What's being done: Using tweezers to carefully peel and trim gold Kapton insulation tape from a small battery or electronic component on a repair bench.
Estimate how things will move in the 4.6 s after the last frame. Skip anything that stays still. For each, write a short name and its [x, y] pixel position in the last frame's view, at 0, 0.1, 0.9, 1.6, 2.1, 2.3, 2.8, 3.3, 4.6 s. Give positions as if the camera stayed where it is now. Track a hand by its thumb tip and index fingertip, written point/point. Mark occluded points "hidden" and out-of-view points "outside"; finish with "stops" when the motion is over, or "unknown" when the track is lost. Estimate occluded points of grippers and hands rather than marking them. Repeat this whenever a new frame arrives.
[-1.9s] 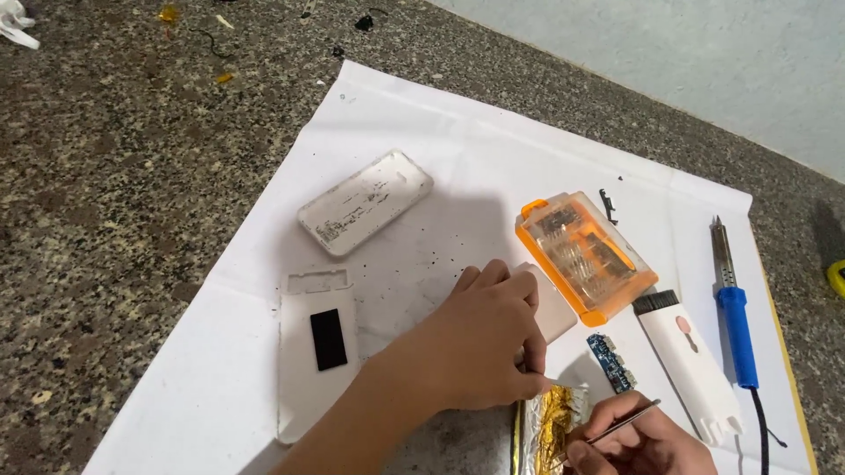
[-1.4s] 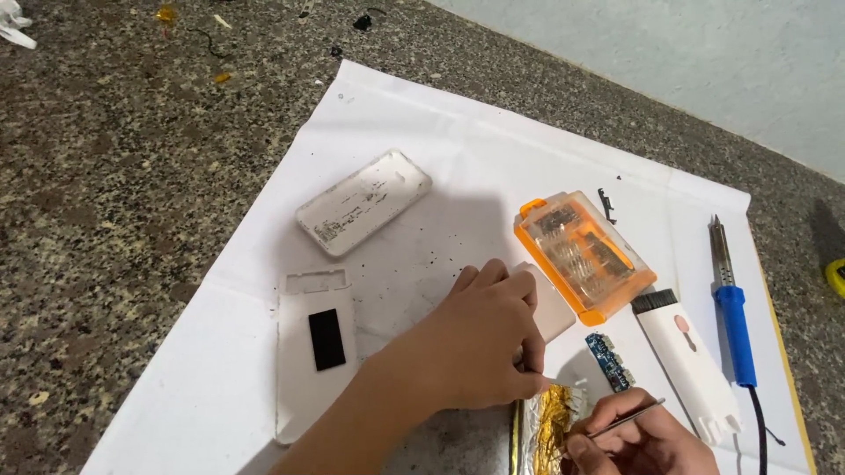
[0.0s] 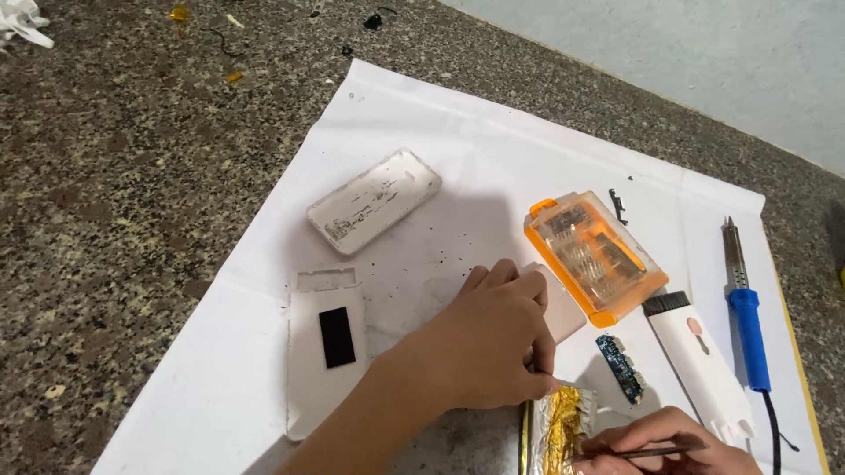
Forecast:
right hand: [602, 459]/[603, 443] [589, 456]/[598, 442] [583, 445]/[568, 449] [596, 439]/[569, 446] [573, 435]/[587, 469] [635, 424]/[579, 443] [581, 434]/[580, 436] [576, 438]/[575, 463] [571, 431]/[570, 443]

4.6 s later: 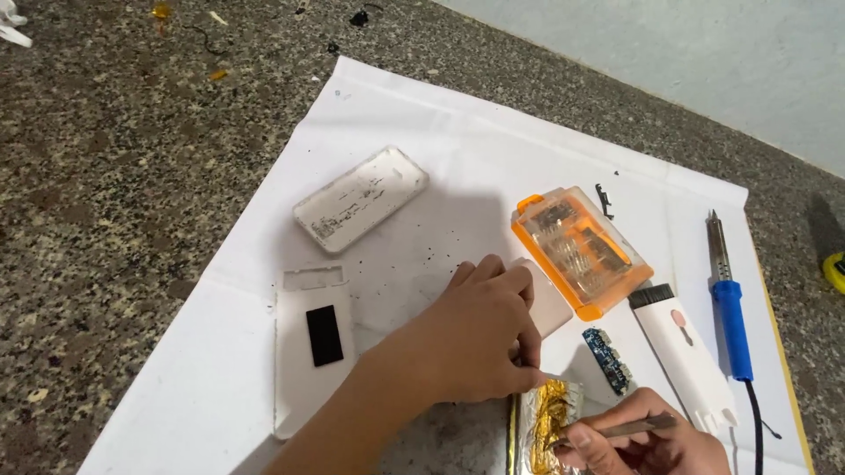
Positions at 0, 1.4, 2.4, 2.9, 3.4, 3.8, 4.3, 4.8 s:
right hand: [561, 423]/[560, 436] [567, 420]/[566, 427] [559, 427]/[558, 445] [560, 430]/[573, 457] [557, 431]/[560, 460] [567, 427]/[559, 447] [566, 440]/[557, 462] [562, 441]/outside

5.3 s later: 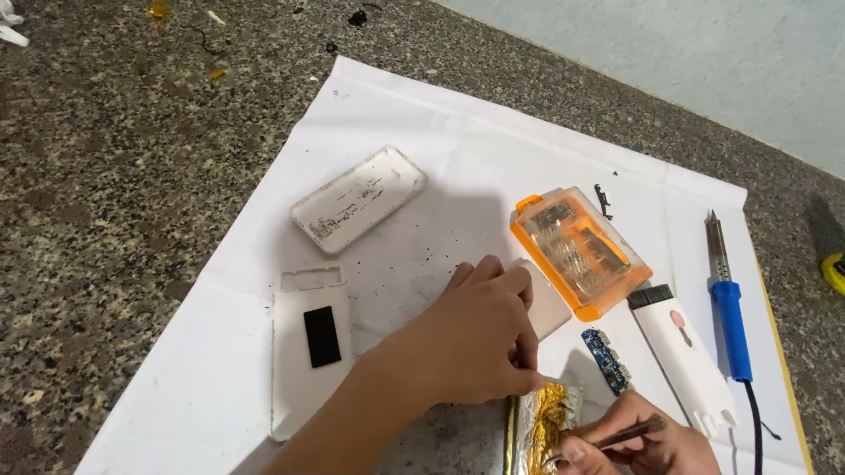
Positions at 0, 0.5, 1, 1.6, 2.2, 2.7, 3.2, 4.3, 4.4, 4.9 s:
metal tweezers: [607, 441] [607, 437] [607, 441] [612, 456] [613, 457] [617, 459] [620, 464] [641, 415] stops
right hand: [549, 436]/outside [559, 434]/[562, 453] [572, 455]/[586, 455] [570, 468]/[586, 469] [564, 467]/[580, 470] [579, 470]/[589, 469] outside [595, 405]/[602, 405] [593, 407]/[601, 405] [588, 404]/[597, 406]

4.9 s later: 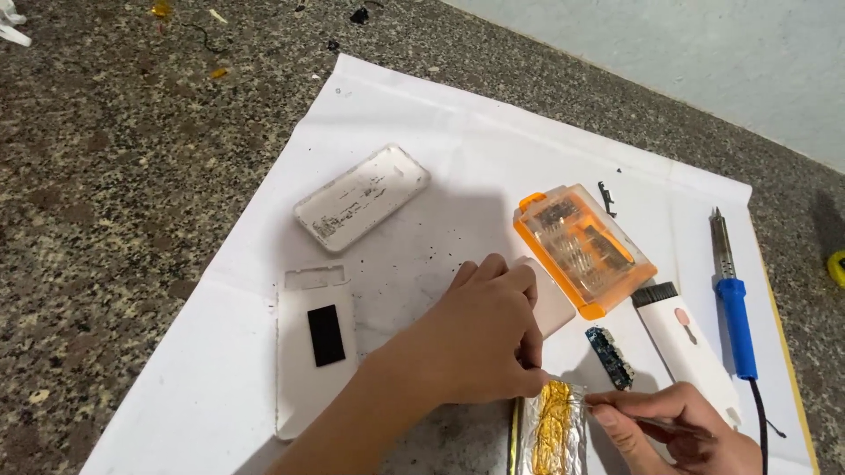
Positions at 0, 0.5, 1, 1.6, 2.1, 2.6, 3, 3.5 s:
right hand: [593, 404]/[603, 406] [600, 401]/[602, 401] [599, 405]/[601, 401] [597, 402]/[603, 404] [599, 411]/[608, 405] [609, 409]/[620, 403] [601, 407]/[596, 409] [600, 410]/[609, 418]

